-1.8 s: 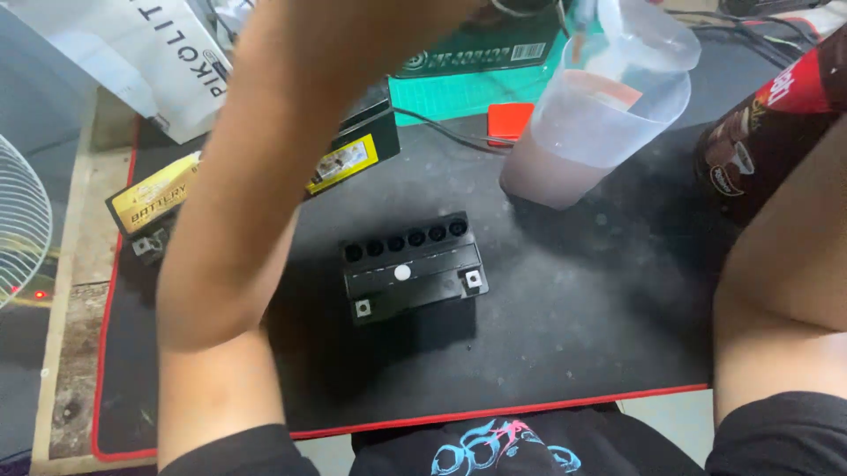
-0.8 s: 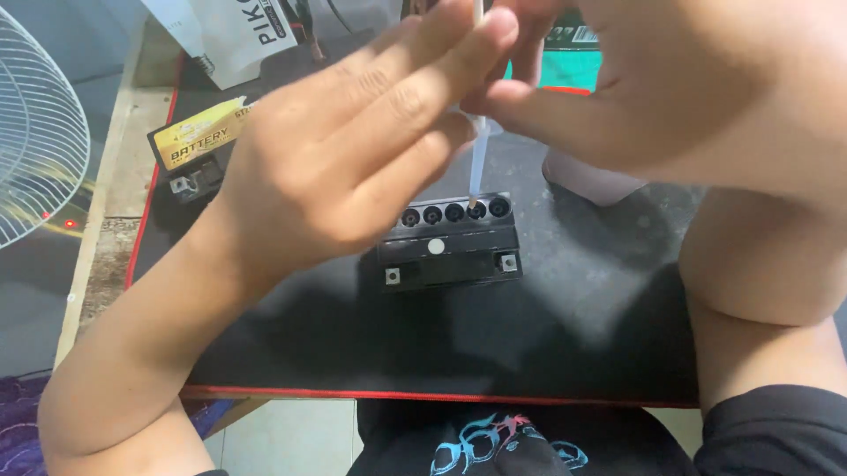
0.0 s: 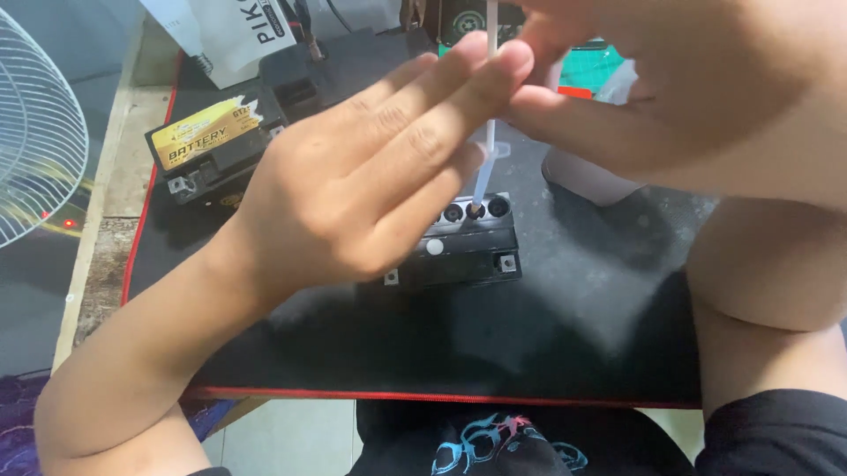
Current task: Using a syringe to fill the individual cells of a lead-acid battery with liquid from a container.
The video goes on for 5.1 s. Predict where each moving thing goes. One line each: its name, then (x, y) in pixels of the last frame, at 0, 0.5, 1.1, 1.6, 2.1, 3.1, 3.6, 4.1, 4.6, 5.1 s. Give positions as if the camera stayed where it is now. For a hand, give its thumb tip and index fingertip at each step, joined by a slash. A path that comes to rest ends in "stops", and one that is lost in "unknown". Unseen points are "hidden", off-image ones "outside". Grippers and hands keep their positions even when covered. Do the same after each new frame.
small clear syringe with white plunger: (490, 139) (490, 176) (472, 183) (472, 183) (472, 183) (472, 183) (534, 199) (595, 177) (845, 24) (726, 113)
black battery with six open cells: (453, 245) (453, 245) (453, 245) (443, 249) (488, 263) (506, 265) stops
translucent plastic container with flip lid: (593, 169) (593, 169) (593, 169) (678, 108) (662, 124) (655, 165) stops
left hand: (486, 140)/(480, 120) (490, 149)/(480, 141) (445, 307)/(437, 160) (420, 310)/(420, 202) (460, 319)/(470, 212) (495, 265)/(505, 171) (532, 216)/(551, 186) (623, 197)/(625, 163) outside (791, 118)/(736, 109)
right hand: (512, 93)/(540, 87) (528, 192)/(500, 138) (661, 240)/(691, 227) (610, 196)/(678, 92) (582, 204)/(637, 105) unknown

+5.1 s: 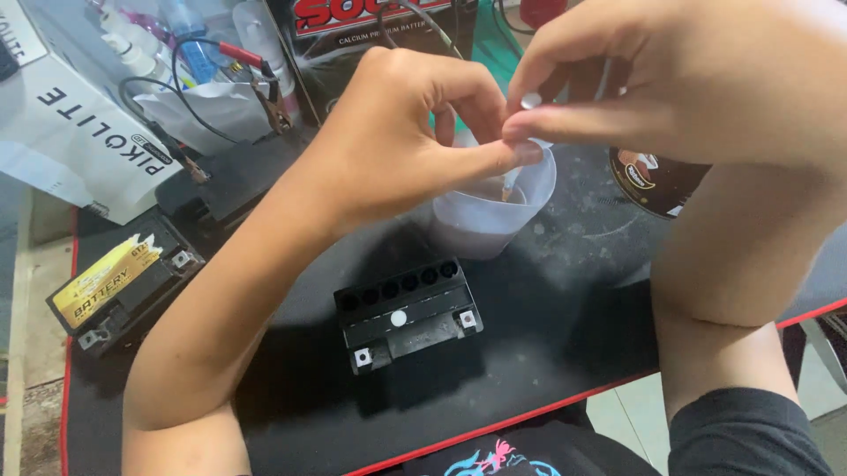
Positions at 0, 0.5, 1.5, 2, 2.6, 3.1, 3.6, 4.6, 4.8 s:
small clear syringe with white plunger: (520, 148) (506, 153) (499, 159) (500, 124) (505, 120) hidden hidden (307, 255) (315, 253)
left hand: (537, 155)/(505, 156) (519, 155)/(482, 145) (505, 163)/(484, 156) (503, 148)/(493, 132) (503, 150)/(492, 143) unknown
right hand: (516, 134)/(517, 136) (512, 127)/(517, 133) (517, 129)/(512, 112) (522, 72)/(523, 48) (525, 32)/(520, 47) (429, 396)/(448, 370) (426, 466)/(391, 466) (411, 457)/(391, 449) (412, 456)/(389, 447)

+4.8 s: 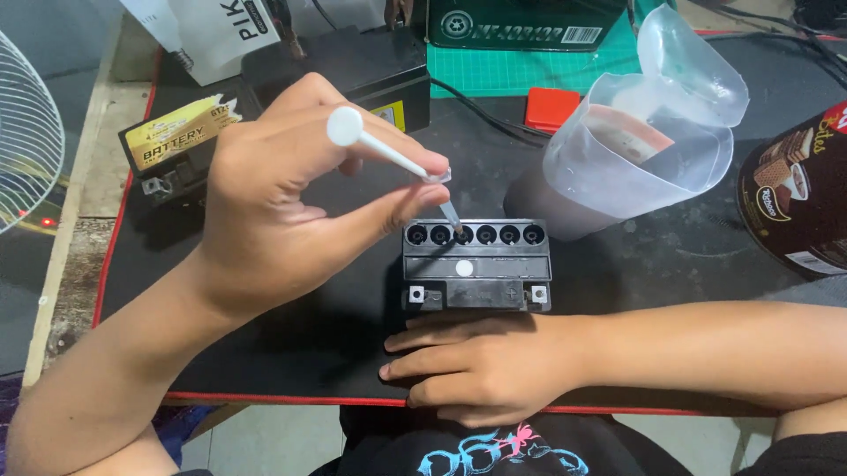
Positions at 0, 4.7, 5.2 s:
small clear syringe with white plunger: (417, 171) (460, 195) (467, 199)
left hand: (445, 186)/(429, 170) (468, 187)/(465, 168) (463, 187)/(450, 179)

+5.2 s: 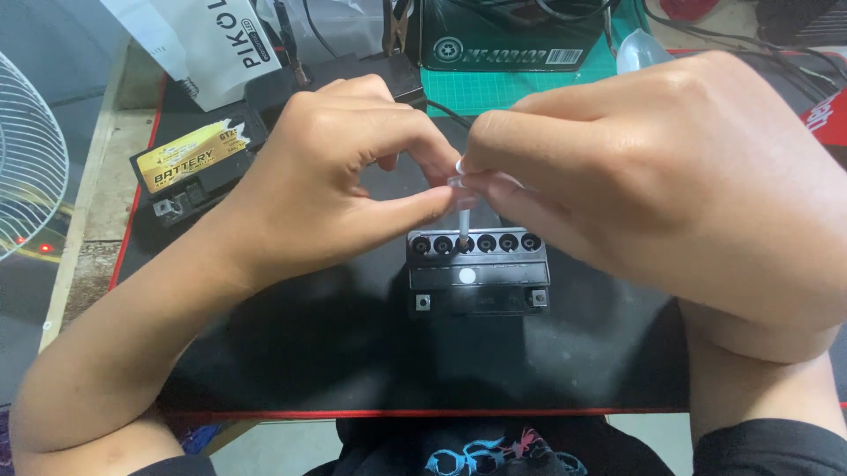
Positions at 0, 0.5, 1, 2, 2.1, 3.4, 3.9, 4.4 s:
small clear syringe with white plunger: (464, 202) (463, 123) (674, 75) (650, 120) (650, 120) (637, 93) (649, 102) (628, 81)
left hand: (460, 192)/(449, 185) (461, 115)/(447, 87) (637, 57)/(617, 49) (658, 124)/(624, 123) (654, 124)/(622, 121) (644, 111)/(603, 116) (636, 119)/(608, 117) (645, 107)/(598, 112)
right hand: (490, 161)/(532, 181) (729, 36)/(754, 41) (656, 60)/(672, 69) (664, 106)/(662, 95) (667, 105)/(666, 92) (685, 6)/(680, 32) unknown

